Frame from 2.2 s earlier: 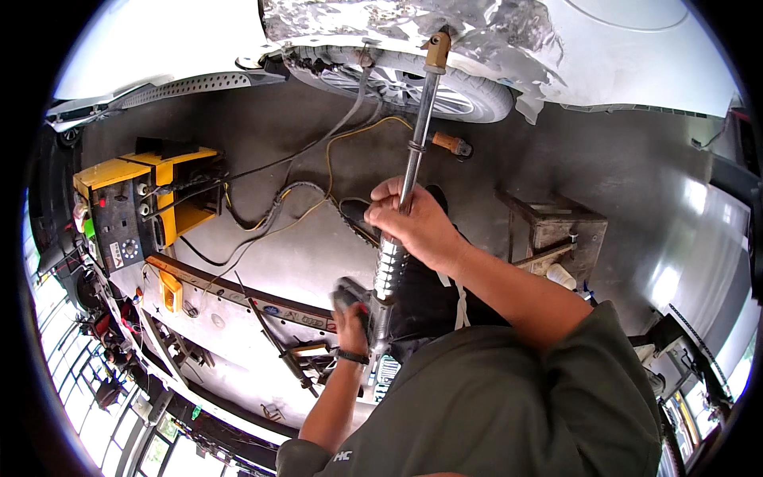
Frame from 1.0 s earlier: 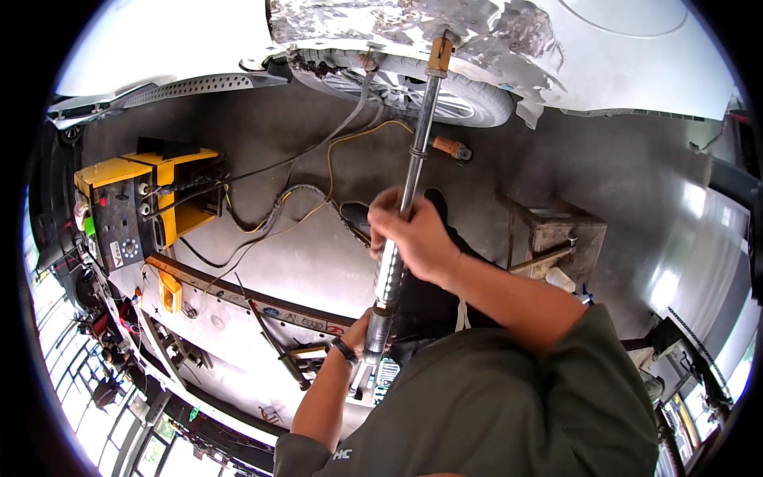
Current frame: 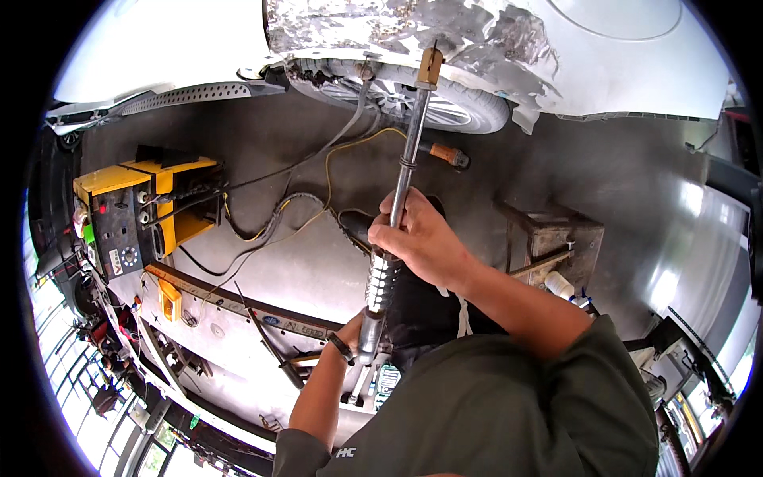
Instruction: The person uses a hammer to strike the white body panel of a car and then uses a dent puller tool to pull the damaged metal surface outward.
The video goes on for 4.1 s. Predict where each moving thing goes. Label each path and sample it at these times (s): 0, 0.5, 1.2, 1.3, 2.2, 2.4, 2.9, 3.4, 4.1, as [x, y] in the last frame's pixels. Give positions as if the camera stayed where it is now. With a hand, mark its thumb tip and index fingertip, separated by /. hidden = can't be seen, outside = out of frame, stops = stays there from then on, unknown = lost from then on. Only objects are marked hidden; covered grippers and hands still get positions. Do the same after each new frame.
right hand: [374, 231]/[383, 218] [380, 221]/[388, 210] [364, 233]/[369, 230] [368, 207]/[372, 207] [374, 228]/[381, 214] [377, 225]/[386, 211] [379, 223]/[386, 213] [375, 203]/[374, 201] [374, 223]/[380, 204]

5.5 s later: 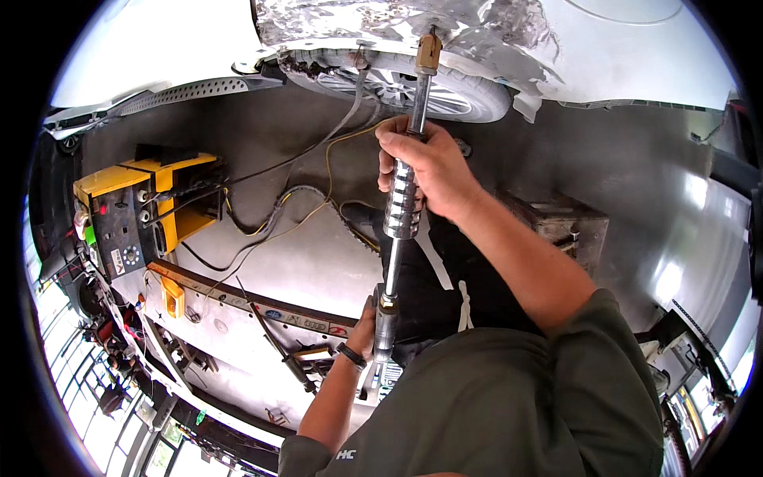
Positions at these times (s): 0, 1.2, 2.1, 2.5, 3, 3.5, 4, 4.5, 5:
slide hammer dent puller: [404, 198] [410, 203] [394, 187] [397, 202] [410, 200] [405, 209] [388, 198] [409, 196] [412, 203]
left hand: [375, 302]/[389, 303] [376, 314]/[392, 313] [343, 310]/[348, 311] [372, 310]/[387, 312] [376, 313]/[397, 319] [383, 318]/[395, 310] [338, 320]/[323, 308] [356, 312]/[329, 307] [366, 310]/[343, 305]
right hand: [383, 148]/[384, 158] [371, 216]/[371, 219] [373, 203]/[372, 188] [379, 219]/[385, 203] [387, 210]/[390, 202] [382, 185]/[382, 192] [376, 196]/[373, 183] [387, 193]/[393, 175] [392, 192]/[396, 180]

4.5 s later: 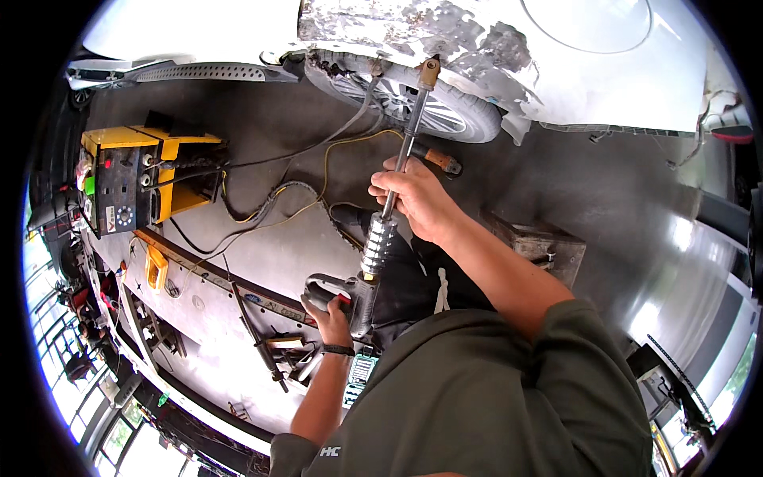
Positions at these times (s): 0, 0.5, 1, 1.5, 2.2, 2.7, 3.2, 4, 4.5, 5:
slide hammer dent puller: [392, 193] [395, 200] [393, 200] [387, 198] [389, 190] [386, 197] [388, 196] [370, 189] [376, 197] [387, 199]
left hand: [332, 301]/[306, 295] [341, 300]/[319, 296] [339, 309]/[326, 297] [326, 304]/[305, 298] [331, 296]/[308, 291] [341, 311]/[328, 299] [336, 317]/[334, 305] [317, 283]/[315, 287] [331, 300]/[311, 291] [338, 298]/[320, 299]
right hand: [373, 180]/[380, 169] [378, 179]/[382, 172] [373, 156]/[375, 161] [360, 207]/[360, 201] [375, 173]/[379, 163] [372, 173]/[376, 165] [360, 181]/[362, 182] [356, 170]/[355, 160] [361, 191]/[367, 180] [370, 186]/[376, 176]

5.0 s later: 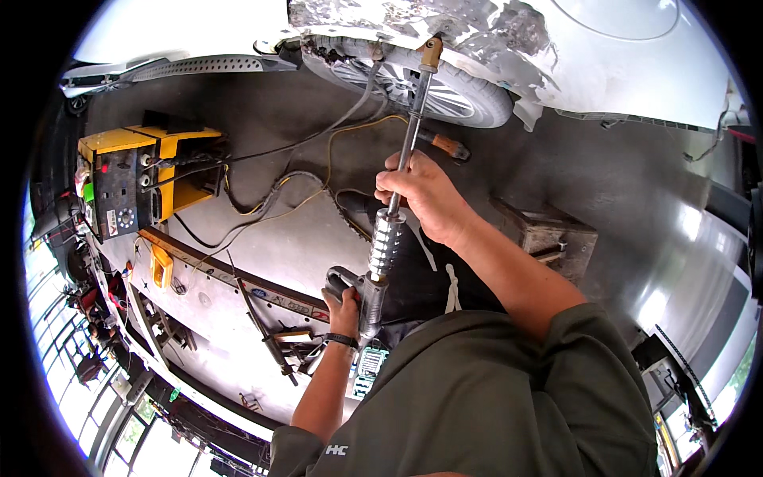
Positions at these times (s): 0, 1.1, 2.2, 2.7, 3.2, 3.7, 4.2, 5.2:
left hand: [348, 290]/[329, 290] [355, 297]/[355, 287] [345, 299]/[342, 287] [354, 293]/[350, 294] [348, 291]/[354, 295] [345, 288]/[357, 288] [350, 285]/[357, 300] [356, 291]/[373, 296]
right hand: [381, 178]/[386, 166] [384, 166]/[387, 173] [386, 158]/[391, 146] [390, 155]/[394, 147] [372, 192]/[374, 189] [373, 201]/[373, 198] [371, 175]/[371, 164] [382, 193]/[386, 180]

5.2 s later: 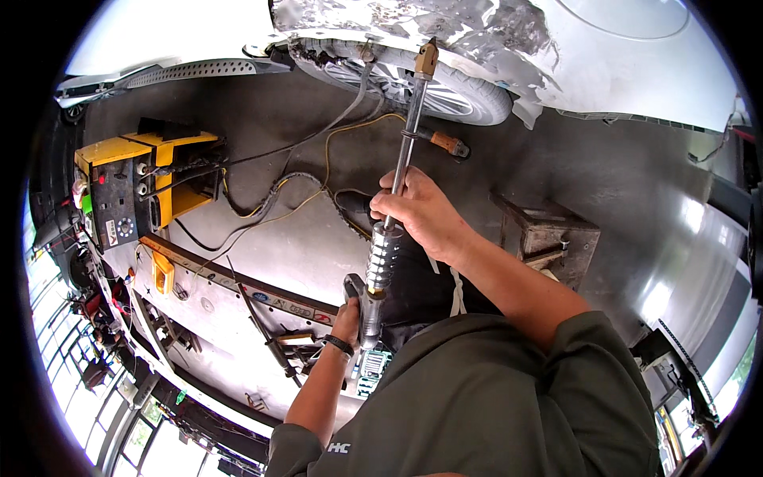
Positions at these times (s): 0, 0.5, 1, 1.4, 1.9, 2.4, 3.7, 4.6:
slide hammer dent puller: [397, 191] [398, 192] [394, 194] [385, 193] [398, 193] [394, 194] [394, 191] [402, 173]
left hand: [355, 296]/[373, 300] [361, 298]/[379, 297] [336, 300]/[338, 295] [356, 287]/[369, 305] [361, 295]/[373, 303] [339, 304]/[345, 300] [345, 297]/[358, 297] [366, 266]/[377, 277]
right hand: [376, 203]/[381, 187] [376, 162]/[378, 167] [373, 211]/[372, 205] [375, 174]/[376, 158] [378, 197]/[385, 177] [377, 197]/[382, 179] [374, 166]/[373, 167] [371, 184]/[377, 169]

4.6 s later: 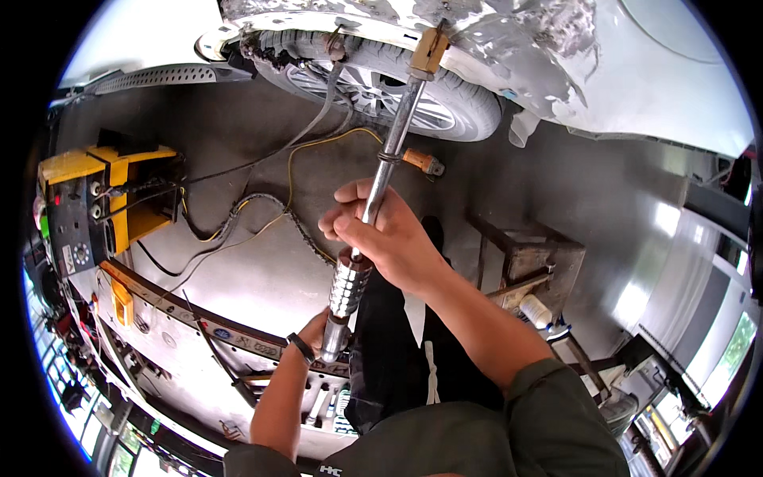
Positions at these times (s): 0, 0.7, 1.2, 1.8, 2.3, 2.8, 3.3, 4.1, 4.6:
slide hammer dent puller: [374, 200] [380, 202] [381, 209] [376, 203] [348, 200] [336, 225] [347, 230] [379, 235] [393, 234]
left hand: [333, 306]/[347, 317] [340, 332]/[355, 328] [341, 352]/[334, 340] [308, 331]/[327, 331] [266, 334]/[257, 324] [274, 335]/[294, 340] [283, 355]/[299, 358] [330, 357]/[349, 360] [352, 361]/[371, 363]
right hand: [338, 224]/[344, 201] [366, 258]/[367, 223] [355, 257]/[361, 228] [338, 190]/[335, 184] [299, 228]/[309, 204] [279, 276]/[296, 240] [297, 268]/[311, 243] [350, 276]/[356, 255] [373, 275]/[379, 245]

